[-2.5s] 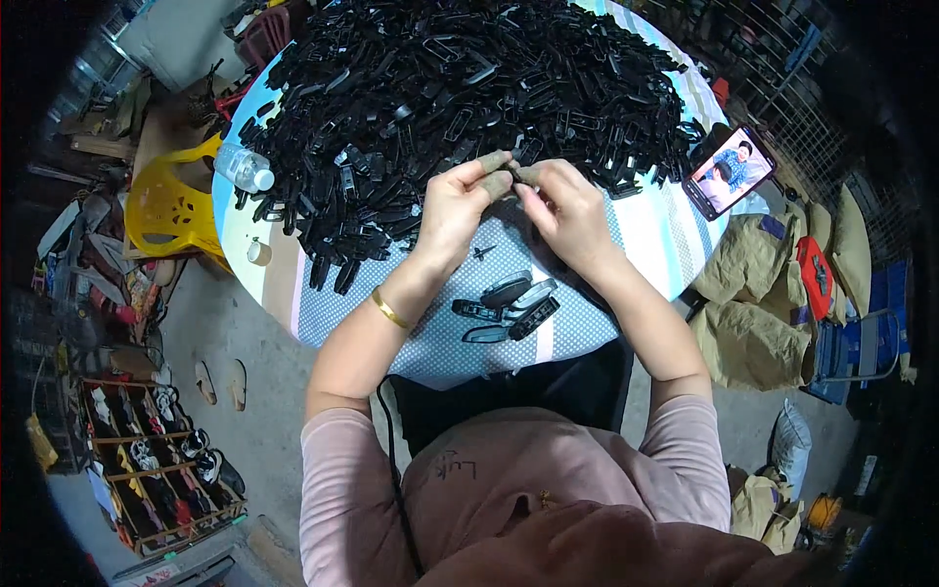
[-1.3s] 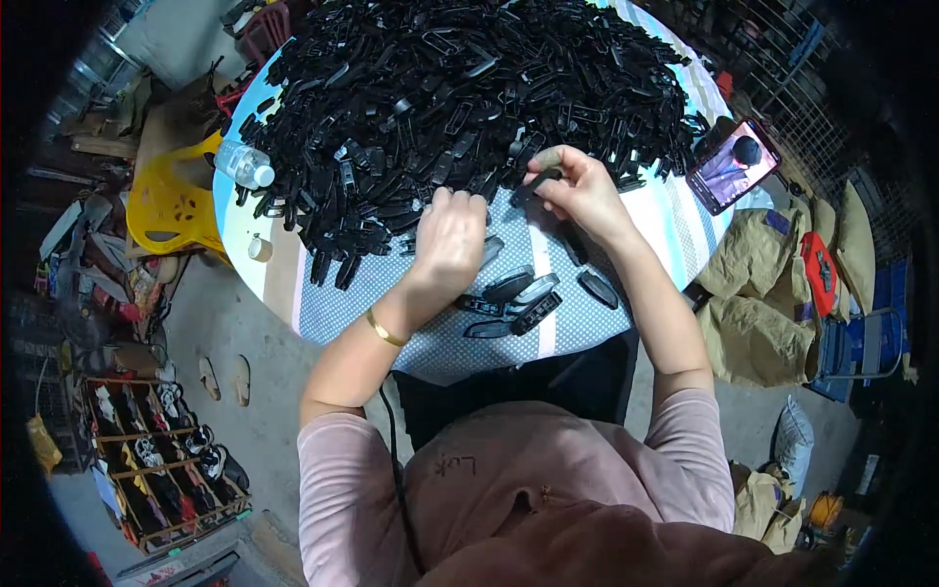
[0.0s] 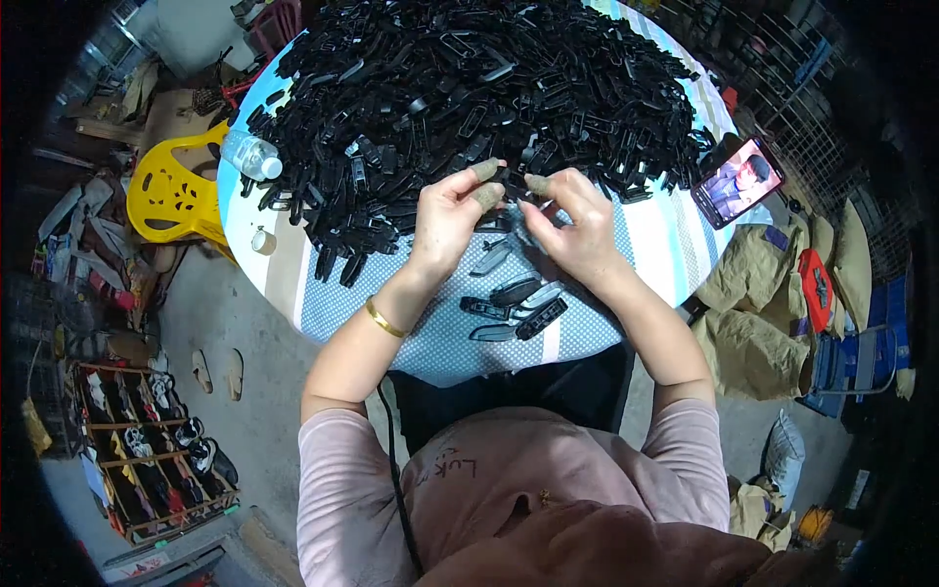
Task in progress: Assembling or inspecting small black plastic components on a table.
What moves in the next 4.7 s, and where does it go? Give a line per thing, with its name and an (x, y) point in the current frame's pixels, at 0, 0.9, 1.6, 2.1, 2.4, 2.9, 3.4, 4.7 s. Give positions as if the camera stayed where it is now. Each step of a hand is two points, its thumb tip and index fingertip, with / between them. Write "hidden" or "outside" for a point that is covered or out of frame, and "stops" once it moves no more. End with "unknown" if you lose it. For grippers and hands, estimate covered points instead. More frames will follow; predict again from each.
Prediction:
black plastic clip: (512, 181) (543, 300) (554, 337) stops
black plastic clip: hidden (566, 192) (569, 183) (535, 191) (517, 185) (515, 178) (515, 192) (568, 267)
left hand: (498, 189)/(498, 163) (539, 274)/(555, 245) (488, 190)/(486, 170) (500, 180)/(509, 160) (506, 192)/(512, 169) (504, 192)/(508, 164) (501, 189)/(513, 171) (513, 193)/(516, 173)
right hand: (527, 208)/(527, 182) (573, 189)/(563, 178) (561, 197)/(558, 171) (547, 183)/(546, 159) (544, 176)/(538, 163) (533, 181)/(527, 184) (509, 213)/(511, 191) (540, 188)/(543, 165)

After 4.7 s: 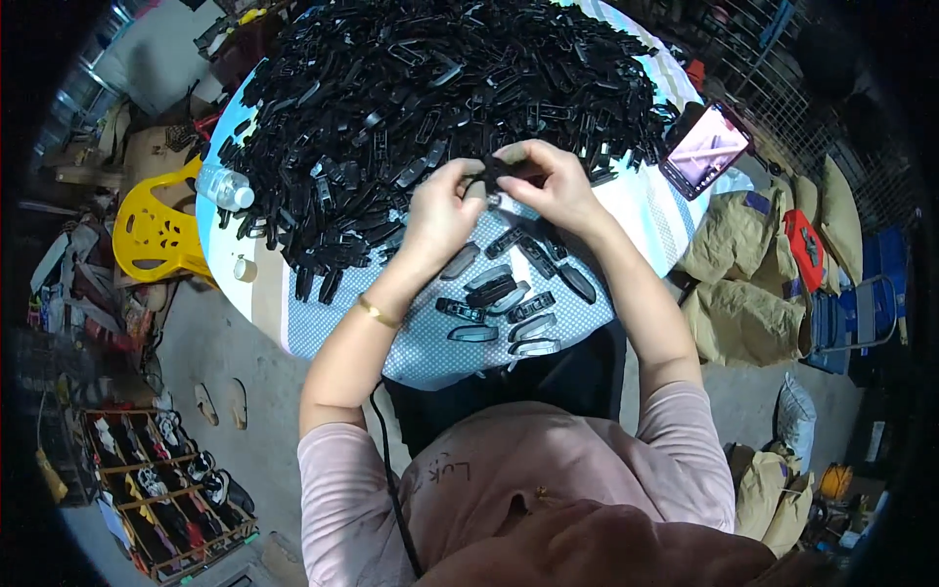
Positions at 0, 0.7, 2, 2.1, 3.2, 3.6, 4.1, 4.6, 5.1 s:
black plastic clip: (494, 173) (481, 174) (524, 272) (525, 268) (525, 268) (525, 268) (525, 268) hidden hidden
black plastic clip: hidden hidden (567, 172) (568, 172) (483, 181) (477, 185) (479, 196) (505, 265) (523, 276)
left hand: (476, 192)/(477, 171) (473, 191)/(463, 165) (507, 279)/(518, 252) (498, 269)/(507, 247) (462, 174)/(471, 159) (472, 191)/(467, 163) (467, 192)/(481, 167) (511, 267)/(527, 224) (531, 183)/(530, 173)
right hand: (501, 183)/(502, 160) (485, 194)/(493, 176) (562, 150)/(574, 153) (561, 158)/(576, 160) (486, 193)/(497, 177) (481, 203)/(493, 183) (474, 219)/(487, 200) (589, 135)/(595, 131) (563, 171)/(567, 160)

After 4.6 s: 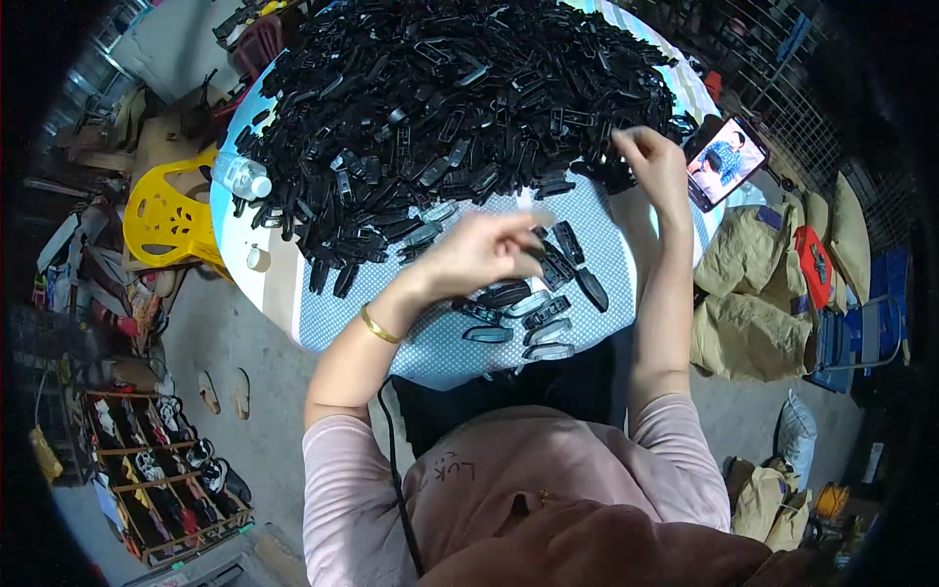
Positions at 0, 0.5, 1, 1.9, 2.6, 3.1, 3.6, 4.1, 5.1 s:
black plastic clip: (525, 267) (542, 282) stops
black plastic clip: hidden (581, 167) (535, 196) (546, 169) (501, 192) (499, 191) (508, 196) (519, 255) (508, 273)
left hand: (530, 270)/(547, 228) (551, 188)/(552, 178) (505, 223)/(513, 196) (500, 201)/(511, 182) (484, 181)/(496, 166) (494, 191)/(503, 164) (499, 196)/(513, 171) (524, 269)/(537, 243) (485, 187)/(490, 167)
right hand: (611, 143)/(617, 140) (583, 178)/(588, 167) (537, 210)/(533, 189) (529, 174)/(538, 158) (515, 192)/(510, 177) (498, 217)/(496, 196) (499, 216)/(512, 196) (628, 197)/(625, 173) (544, 166)/(531, 127)

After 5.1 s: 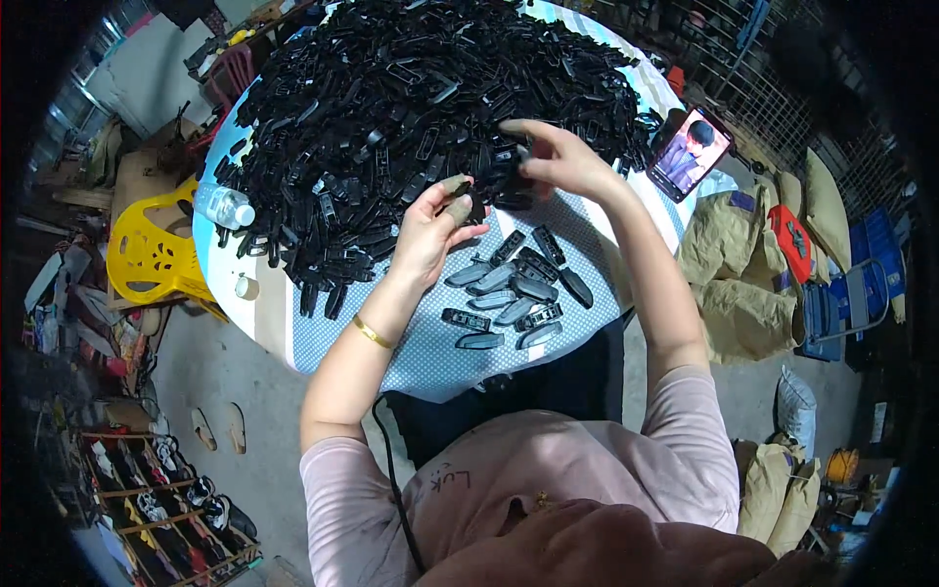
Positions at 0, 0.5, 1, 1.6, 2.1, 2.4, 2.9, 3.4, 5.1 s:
black plastic clip: (474, 205) (458, 182) (454, 179) (463, 193) (521, 339) stops
black plastic clip: hidden hidden hidden hidden (488, 213) (470, 212) (461, 208) (448, 187) (446, 180)
left hand: (464, 199)/(467, 180) (452, 189)/(450, 164) (453, 187)/(454, 163) (445, 188)/(456, 171) (492, 228)/(492, 210) (473, 230)/(468, 207) (458, 218)/(464, 195) (447, 199)/(453, 171) (415, 171)/(411, 155)
right hand: (520, 174)/(504, 137) (474, 174)/(469, 176) (468, 182)/(469, 178) (463, 222)/(465, 204) (503, 228)/(506, 208) (496, 190)/(497, 170) (480, 165)/(474, 147) (460, 190)/(451, 167) (468, 204)/(460, 172)

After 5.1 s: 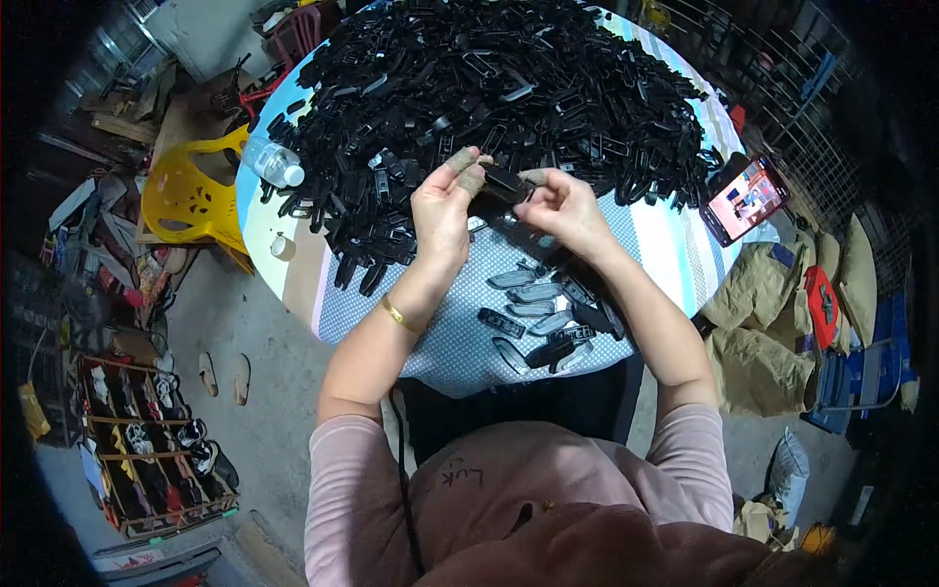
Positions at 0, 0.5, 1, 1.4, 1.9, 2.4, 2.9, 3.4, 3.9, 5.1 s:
black plastic clip: (503, 182) (518, 198) (514, 184) (525, 208) (519, 215) (530, 216) (532, 233) (531, 199) (532, 213) (596, 323)
left hand: (475, 168)/(473, 150) (501, 188)/(499, 163) (518, 198)/(518, 164) (534, 214)/(533, 199) (534, 221)/(534, 217) (544, 237)/(547, 207) (553, 242)/(542, 230) (533, 211)/(540, 199) (538, 221)/(542, 230) (532, 217)/(526, 196)
right hand: (521, 209)/(518, 176) (506, 221)/(506, 195) (510, 209)/(503, 192) (519, 239)/(510, 160) (501, 245)/(487, 171) (497, 270)/(502, 160) (494, 280)/(481, 184) (505, 251)/(507, 155) (510, 258)/(505, 162) (564, 191)/(568, 163)

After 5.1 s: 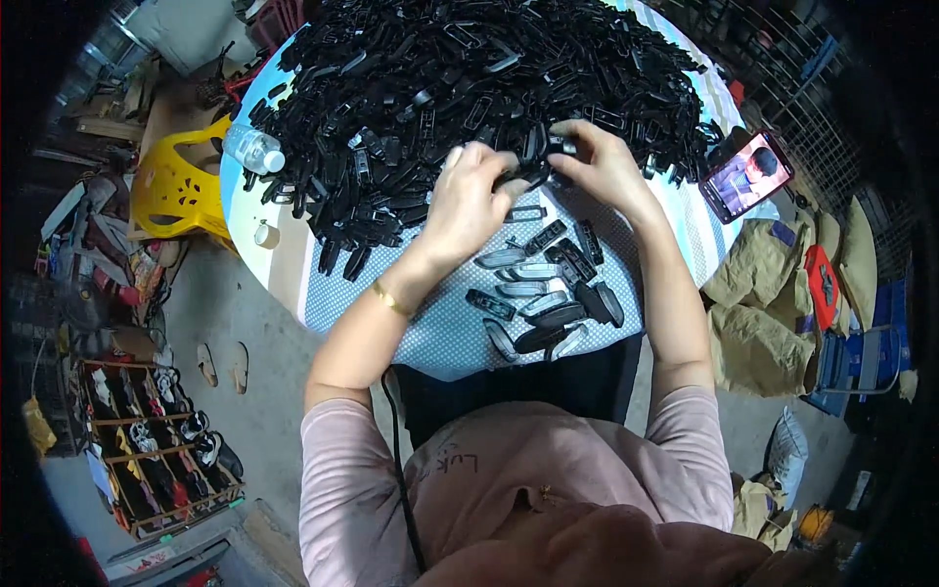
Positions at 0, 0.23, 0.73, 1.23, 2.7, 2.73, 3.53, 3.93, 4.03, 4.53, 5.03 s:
black plastic clip: (555, 147) (544, 150) (507, 165) (506, 163) (512, 189) (517, 190) (534, 215) (535, 278) (542, 287) stops
black plastic clip: hidden hidden hidden hidden hidden hidden hidden hidden (510, 192) (501, 153) (499, 160)
left hand: (522, 192)/(515, 170) (505, 181)/(503, 161) (506, 174)/(506, 149) (502, 170)/(498, 143) (532, 194)/(529, 170) (537, 197)/(534, 176) (554, 223)/(553, 222) (517, 279)/(511, 250) (462, 252)/(457, 228) (500, 172)/(490, 152) (493, 170)/(490, 143)
right hand: (556, 164)/(559, 134) (541, 154)/(542, 142) (519, 160)/(511, 160) (516, 166)/(518, 163) (519, 228)/(507, 116) (508, 243)/(497, 121) (536, 160)/(503, 135) (522, 228)/(514, 200) (512, 216)/(502, 187) (509, 172)/(506, 147) (510, 178)/(511, 153)

